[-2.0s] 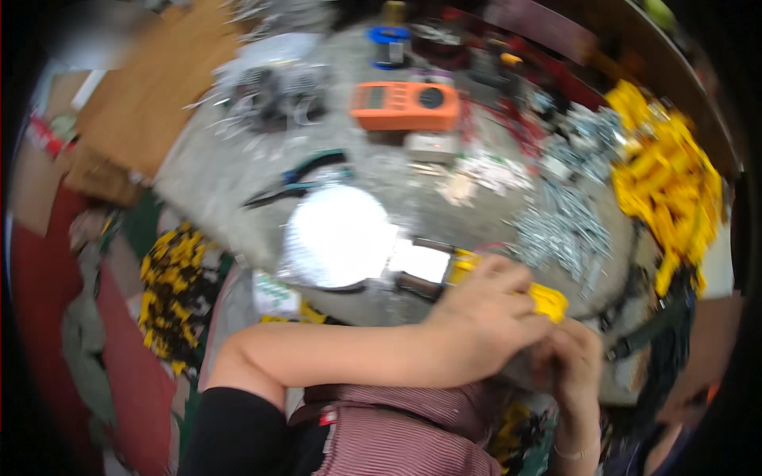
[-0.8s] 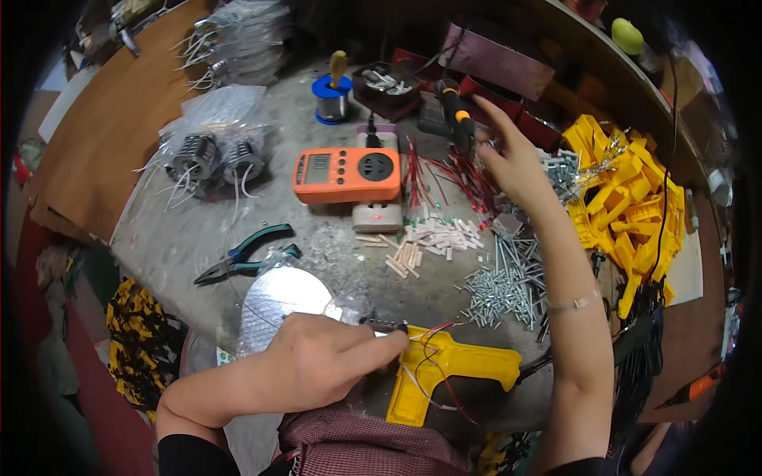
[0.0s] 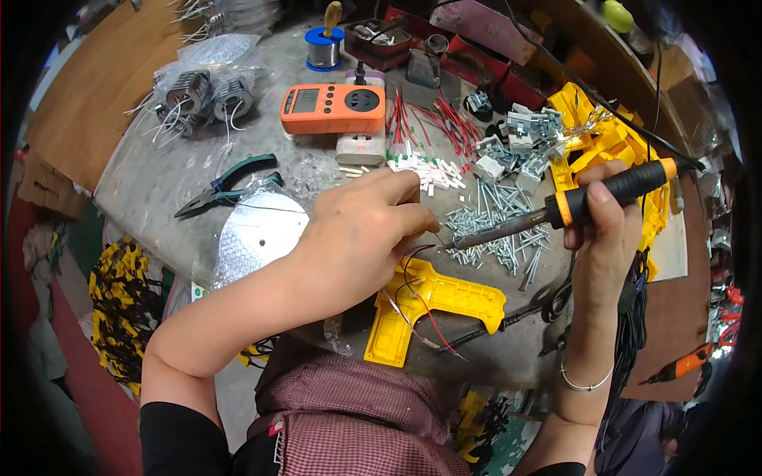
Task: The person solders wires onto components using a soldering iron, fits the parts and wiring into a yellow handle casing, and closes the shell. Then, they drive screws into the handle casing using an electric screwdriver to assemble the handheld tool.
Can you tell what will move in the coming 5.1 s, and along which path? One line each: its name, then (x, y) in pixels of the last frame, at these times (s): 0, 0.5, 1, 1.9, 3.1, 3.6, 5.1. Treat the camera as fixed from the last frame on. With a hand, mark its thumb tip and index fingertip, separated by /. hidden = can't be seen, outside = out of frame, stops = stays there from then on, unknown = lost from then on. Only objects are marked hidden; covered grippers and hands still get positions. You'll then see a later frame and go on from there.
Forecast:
black and orange soldering iron: (562, 209) (552, 206) (551, 205) (599, 350) (587, 351) (606, 345) (552, 310)
thin strand of solder wire: (264, 207) (263, 207) (266, 210) (274, 264) (280, 265) (238, 266) (225, 197)
left hand: (410, 234)/(426, 223) (409, 232)/(424, 222) (405, 235)/(422, 225) (429, 340)/(441, 330) (436, 346)/(449, 337) (357, 325)/(387, 314) (306, 218)/(315, 204)
right hand: (597, 181)/(585, 180) (582, 180)/(576, 180) (582, 180)/(575, 181) (655, 314)/(634, 289) (641, 310)/(628, 288) (657, 299)/(640, 285) (590, 271)/(572, 268)

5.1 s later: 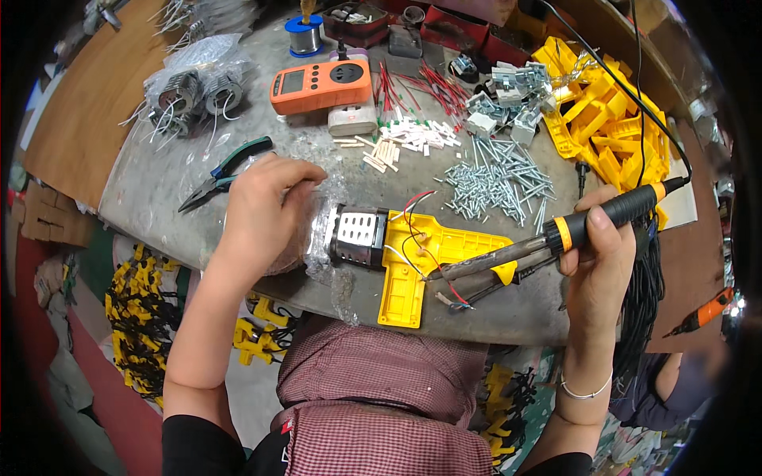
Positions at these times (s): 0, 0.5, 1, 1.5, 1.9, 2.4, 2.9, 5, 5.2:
yellow-handled tool with bubble-wrapped heating disc: (381, 239) (403, 228) (402, 220) (398, 223) (388, 227) (389, 233) (413, 246) (402, 272) (396, 269)
black and orange soldering iron: (562, 233) (595, 181) (436, 24) (417, 18) stops
thin strand of solder wire: (226, 178) (231, 186) (236, 194) (241, 202) stops
small white insulating sleeve: hidden hidden hidden hidden hidden hidden hidden (429, 227) (397, 228)
left hand: (308, 190)/(315, 174) (396, 277)/(413, 252) (423, 278)/(433, 258) (410, 265)/(420, 253) (412, 277)/(418, 255) (395, 246)/(398, 212) (417, 235)/(418, 221) (420, 246)/(419, 229) (419, 243)/(414, 200)
right hand: (596, 201)/(578, 205) (625, 166)/(606, 162) (465, 52)/(458, 26) (443, 293)/(455, 280) (443, 277)/(453, 280) (499, 245)/(496, 230) (442, 157)/(449, 150) (441, 231)/(439, 218) (428, 235)/(417, 220)

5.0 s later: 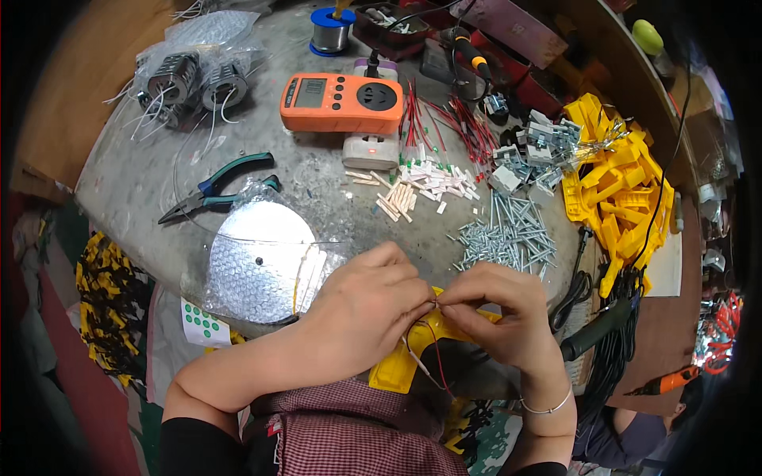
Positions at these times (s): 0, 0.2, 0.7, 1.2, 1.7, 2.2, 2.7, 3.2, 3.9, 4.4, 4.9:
yellow-handled tool with bubble-wrapped heating disc: (399, 336) (394, 335) (403, 335) (389, 293) (389, 293) (389, 293) (389, 293) (397, 293) (410, 300) (395, 295) (405, 314)
white and metal thermostat with probe wire: hidden hidden hidden hidden hidden hidden hidden hidden hidden (582, 248) (536, 457)
small white insulating sleeve: (437, 303) (405, 300) (411, 295) (417, 289) stops
small white insulating sleeve: hidden hidden hidden hidden (523, 327) (505, 336) (475, 355) (470, 297) stops
left hand: (421, 313)/(424, 297) (422, 313)/(425, 268) (420, 312)/(426, 296) (416, 387)/(441, 358) (450, 336)/(458, 326) (450, 338)/(456, 331) (448, 356)/(463, 342) (393, 334)/(407, 321) (389, 318)/(415, 309) (370, 308)/(400, 308) (434, 385)/(475, 372)
right hand: (447, 303)/(447, 291) (432, 306)/(426, 292) (443, 212)/(447, 206) (452, 396)/(457, 384) (519, 324)/(520, 316) (495, 336)/(502, 324) (485, 354)/(493, 341) (494, 351)/(510, 327) (574, 212)/(577, 203) (594, 203)/(586, 208) (527, 438)/(512, 416)

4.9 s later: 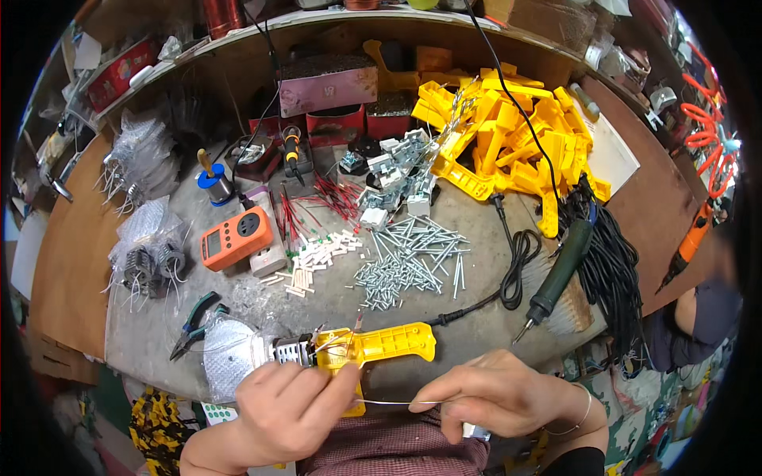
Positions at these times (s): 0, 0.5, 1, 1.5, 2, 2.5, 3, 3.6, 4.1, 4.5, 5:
white and metal thermostat with probe wire: (475, 431) (466, 418) (460, 410) (422, 408) hidden hidden hidden (384, 433) (362, 398) (350, 384) (349, 385)
left hand: (338, 393)/(349, 372) (301, 400)/(289, 355) (302, 382)/(296, 322) (304, 386)/(292, 319) (305, 387)/(297, 342) (302, 389)/(304, 355) (313, 385)/(312, 344) (354, 421)/(355, 400) (365, 420)/(345, 413) (365, 422)/(344, 415) (361, 420)/(340, 391)
right hand: (447, 415)/(411, 399) (460, 400)/(432, 385) (447, 373)/(423, 364) (407, 376)/(382, 368) (365, 383)/(342, 356) (362, 396)/(334, 361) (367, 396)/(342, 355) (372, 452)/(365, 373) (385, 407)/(354, 390) (367, 395)/(350, 373) (373, 387)/(347, 359)

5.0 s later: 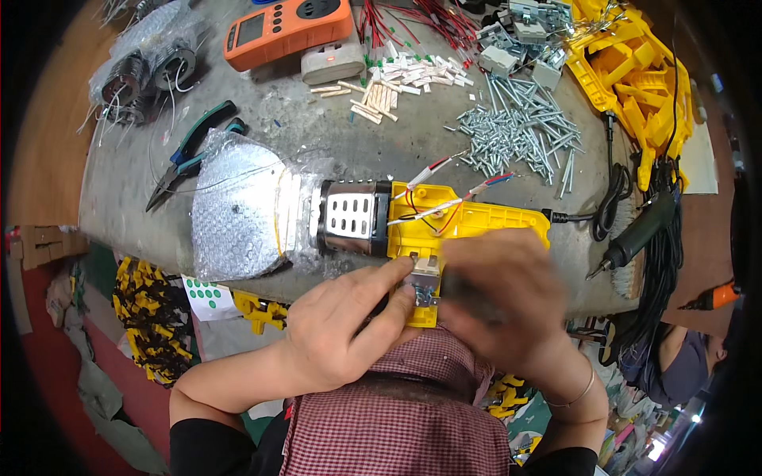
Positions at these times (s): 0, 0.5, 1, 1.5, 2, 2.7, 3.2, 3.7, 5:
black and orange soldering iron: outside outside outside outside (630, 189) (568, 202) (560, 208) stops
thin strand of solder wire: (212, 184) (212, 184) (201, 183) (191, 182) (181, 182) (201, 215) (206, 215) (211, 213) (230, 210)
left hand: (410, 329)/(405, 287) (408, 327)/(410, 297) (412, 324)/(408, 295) (344, 292)/(347, 268) (257, 157)/(249, 147) (356, 256)/(363, 241) (356, 258)/(367, 242) (361, 266)/(383, 243) (413, 247)/(414, 220)
right hand: (455, 292)/(446, 243) (452, 250)/(452, 245) (594, 170)/(577, 168) outside (661, 175)/(641, 161) (609, 185)/(583, 174) (601, 190)/(576, 177) stops

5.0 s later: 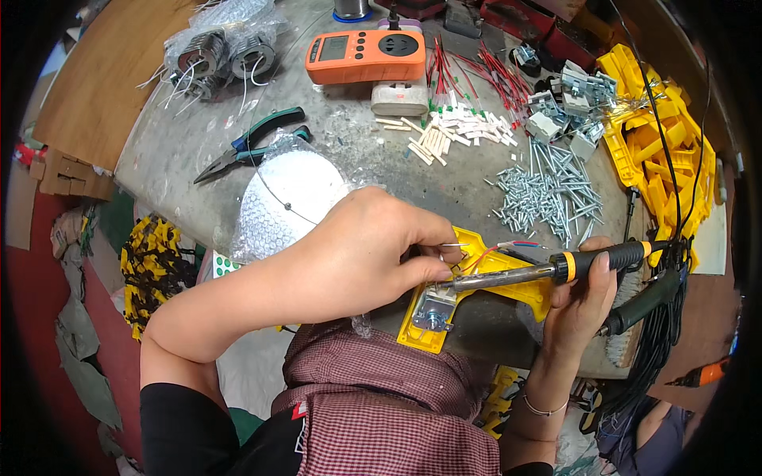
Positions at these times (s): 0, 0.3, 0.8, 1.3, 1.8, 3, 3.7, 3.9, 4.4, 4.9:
black and orange soldering iron: (568, 267) (573, 268) (573, 269) (586, 272) stops
left hand: (438, 276)/(442, 254) (436, 273)/(445, 252) (438, 272)/(449, 249) (434, 269)/(447, 251) (433, 274)/(444, 251) (435, 277)/(453, 251) (411, 286)/(446, 263) (416, 282)/(454, 256) (424, 288)/(476, 258) (406, 235)/(449, 197)
right hand: (606, 252)/(584, 242) (607, 254)/(586, 244) (610, 259)/(591, 249) (621, 262)/(600, 254) (622, 262)/(602, 257) (622, 270)/(598, 261) (608, 253)/(588, 249) stops

